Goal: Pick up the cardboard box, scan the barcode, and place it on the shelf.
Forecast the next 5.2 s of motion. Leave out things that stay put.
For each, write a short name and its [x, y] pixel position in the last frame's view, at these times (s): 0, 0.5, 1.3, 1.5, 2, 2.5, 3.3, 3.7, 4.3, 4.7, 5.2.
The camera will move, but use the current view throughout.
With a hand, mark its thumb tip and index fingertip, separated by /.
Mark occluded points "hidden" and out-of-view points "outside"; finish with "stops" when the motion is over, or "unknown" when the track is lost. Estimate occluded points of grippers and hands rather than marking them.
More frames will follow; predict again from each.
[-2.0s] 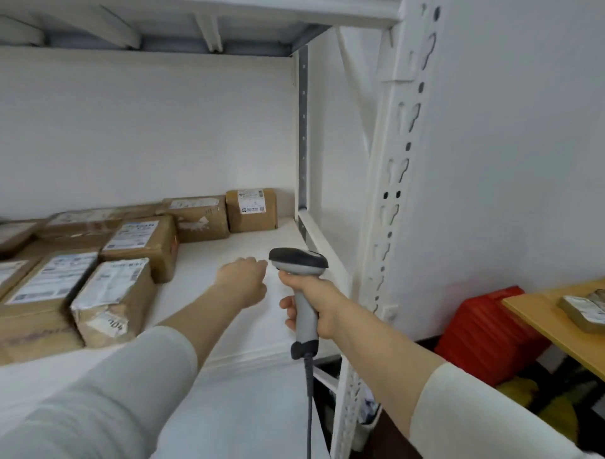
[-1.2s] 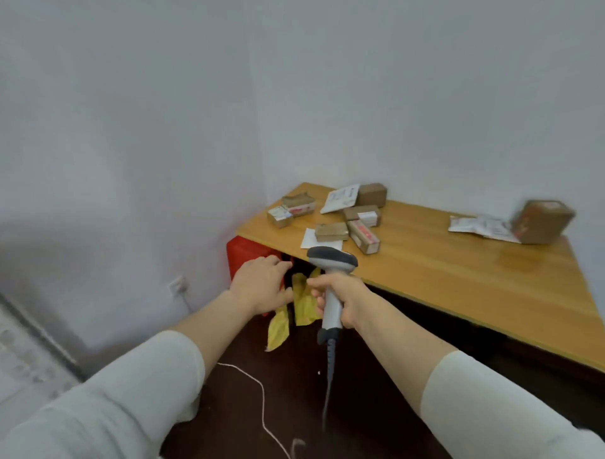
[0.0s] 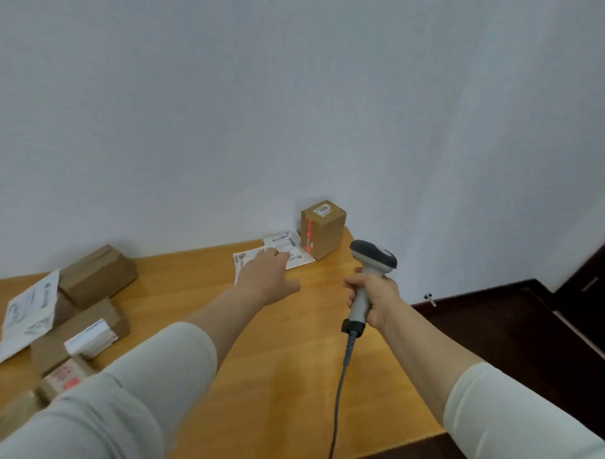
handheld barcode scanner: [369, 277] [372, 244] [316, 294] [293, 333] [250, 373] [254, 377] [253, 369] [241, 366] [204, 386] [194, 392] [195, 374]
cardboard box labeled 1006: [322, 229] [328, 224] [269, 302] [232, 344] [181, 401] [182, 406] [162, 375] [159, 371] [118, 347] [108, 350] [89, 360]
left hand: [299, 280]/[288, 252] [334, 227]/[307, 195] [251, 344]/[240, 282] [216, 357]/[203, 323] [165, 455]/[112, 395] [163, 446]/[130, 380] [173, 429]/[109, 368] [166, 416]/[102, 358] [123, 387]/[66, 325] [111, 393]/[53, 329] [103, 409]/[11, 351]
right hand: [344, 287]/[353, 275] [356, 247]/[358, 247] [292, 302]/[299, 295] [271, 358]/[273, 338] [233, 404]/[225, 381] [237, 400]/[233, 390] [226, 379]/[229, 377] [216, 385]/[221, 379] [186, 424]/[194, 413] [177, 429]/[185, 422] [163, 412]/[174, 389]

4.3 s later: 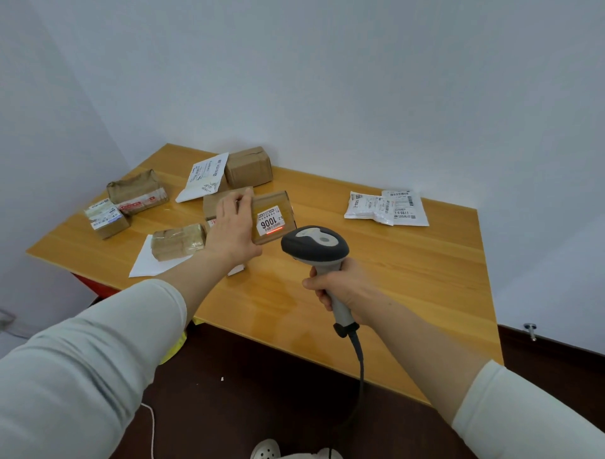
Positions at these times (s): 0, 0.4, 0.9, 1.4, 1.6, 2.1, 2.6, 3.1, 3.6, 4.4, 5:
handheld barcode scanner: [323, 268] [318, 267] [319, 257] [228, 277] [132, 335] hidden hidden hidden hidden hidden hidden
cardboard box labeled 1006: [268, 218] [261, 217] [248, 216] [129, 309] outside hidden hidden hidden hidden hidden hidden
left hand: [263, 245]/[246, 186] [256, 245]/[239, 185] [252, 251]/[217, 188] [119, 342]/[130, 322] outside unknown
right hand: [304, 286]/[312, 281] [299, 285]/[307, 282] [293, 270]/[301, 260] [199, 284]/[200, 280] [91, 370]/[99, 346] unknown

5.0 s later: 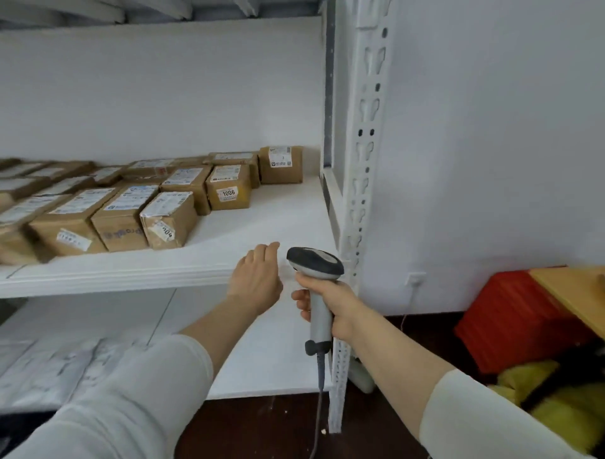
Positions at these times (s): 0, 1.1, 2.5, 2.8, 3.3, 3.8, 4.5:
handheld barcode scanner: [318, 288] outside outside outside outside outside hidden
left hand: [275, 274]/[274, 239] outside outside outside outside outside outside
right hand: [291, 280]/[294, 287] outside outside outside outside outside outside

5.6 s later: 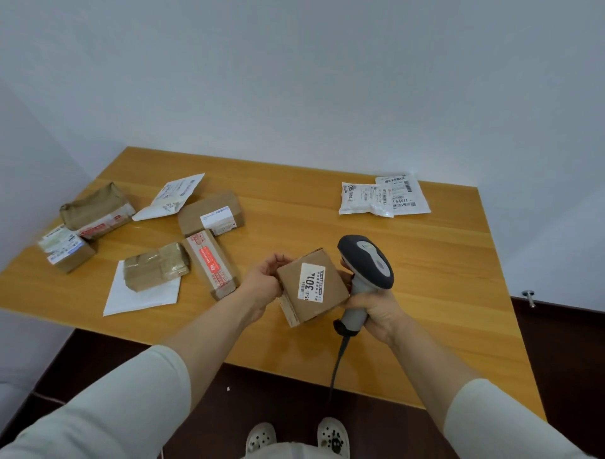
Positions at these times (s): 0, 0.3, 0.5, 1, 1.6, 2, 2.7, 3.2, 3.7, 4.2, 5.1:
handheld barcode scanner: [362, 279] [360, 278] [361, 277] [363, 277] [365, 273] [346, 277] [344, 274] [291, 235] outside hidden hidden
cardboard box labeled 301: [312, 286] [308, 283] [307, 281] [304, 280] [310, 259] [267, 219] [255, 216] [199, 274] outside hidden hidden
left hand: [279, 293]/[296, 267] [287, 296]/[291, 267] [286, 301]/[293, 258] [309, 253]/[287, 258] [300, 258]/[291, 241] [275, 233]/[253, 211] [263, 229]/[237, 205] [194, 266]/[207, 266] outside unknown
right hand: [337, 309]/[336, 272] [332, 304]/[336, 267] [332, 304]/[336, 265] [334, 289]/[338, 267] [341, 267]/[339, 270] [326, 295]/[333, 290] [322, 291]/[335, 289] [262, 247]/[267, 240] outside unknown

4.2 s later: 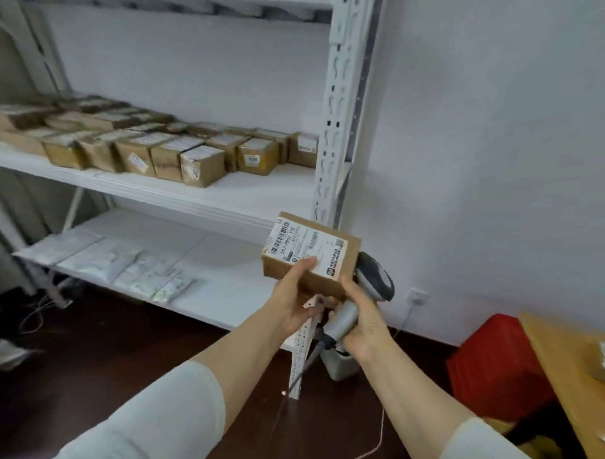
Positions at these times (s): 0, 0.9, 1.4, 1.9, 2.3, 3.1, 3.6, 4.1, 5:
handheld barcode scanner: [363, 294] [288, 195] [297, 182] [297, 180] [290, 182] [373, 332] outside outside outside
cardboard box labeled 301: [310, 255] [257, 172] [275, 160] [272, 148] [275, 147] [272, 159] hidden hidden hidden
left hand: [322, 263]/[320, 266] [258, 171]/[263, 181] [279, 160]/[281, 156] [279, 167]/[291, 150] [275, 163]/[287, 143] [344, 289]/[358, 281] outside outside outside
right hand: [340, 275]/[335, 274] [271, 186]/[279, 190] [286, 166]/[290, 175] [286, 167]/[289, 176] [279, 172]/[280, 177] [353, 310]/[351, 317] outside outside outside

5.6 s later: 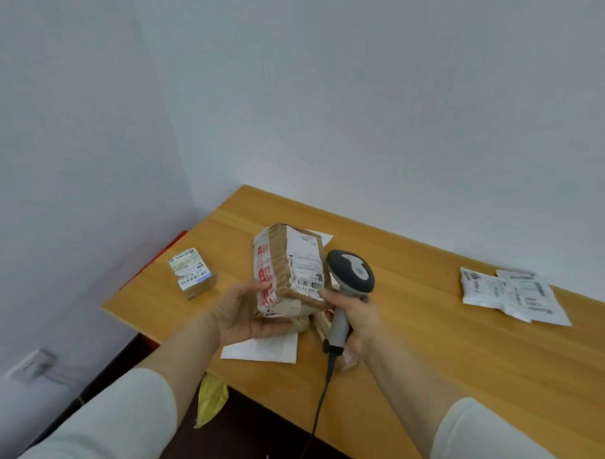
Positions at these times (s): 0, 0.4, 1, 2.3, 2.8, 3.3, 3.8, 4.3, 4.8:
handheld barcode scanner: [347, 291] [422, 348] [479, 374] [427, 376] [427, 383] [419, 375] outside hidden hidden
crumpled box with red-white tape: [289, 270] [361, 328] [403, 365] [313, 301] [306, 304] [298, 320] outside hidden hidden
left hand: [280, 293]/[292, 284] [373, 360]/[341, 317] [389, 351]/[375, 319] [320, 332]/[292, 300] [311, 334]/[285, 304] [302, 348]/[282, 322] outside unknown
right hand: [315, 297]/[328, 290] [385, 362]/[398, 345] [461, 361]/[435, 344] [388, 398]/[411, 401] [390, 411]/[409, 412] [379, 407]/[381, 379] outside unknown

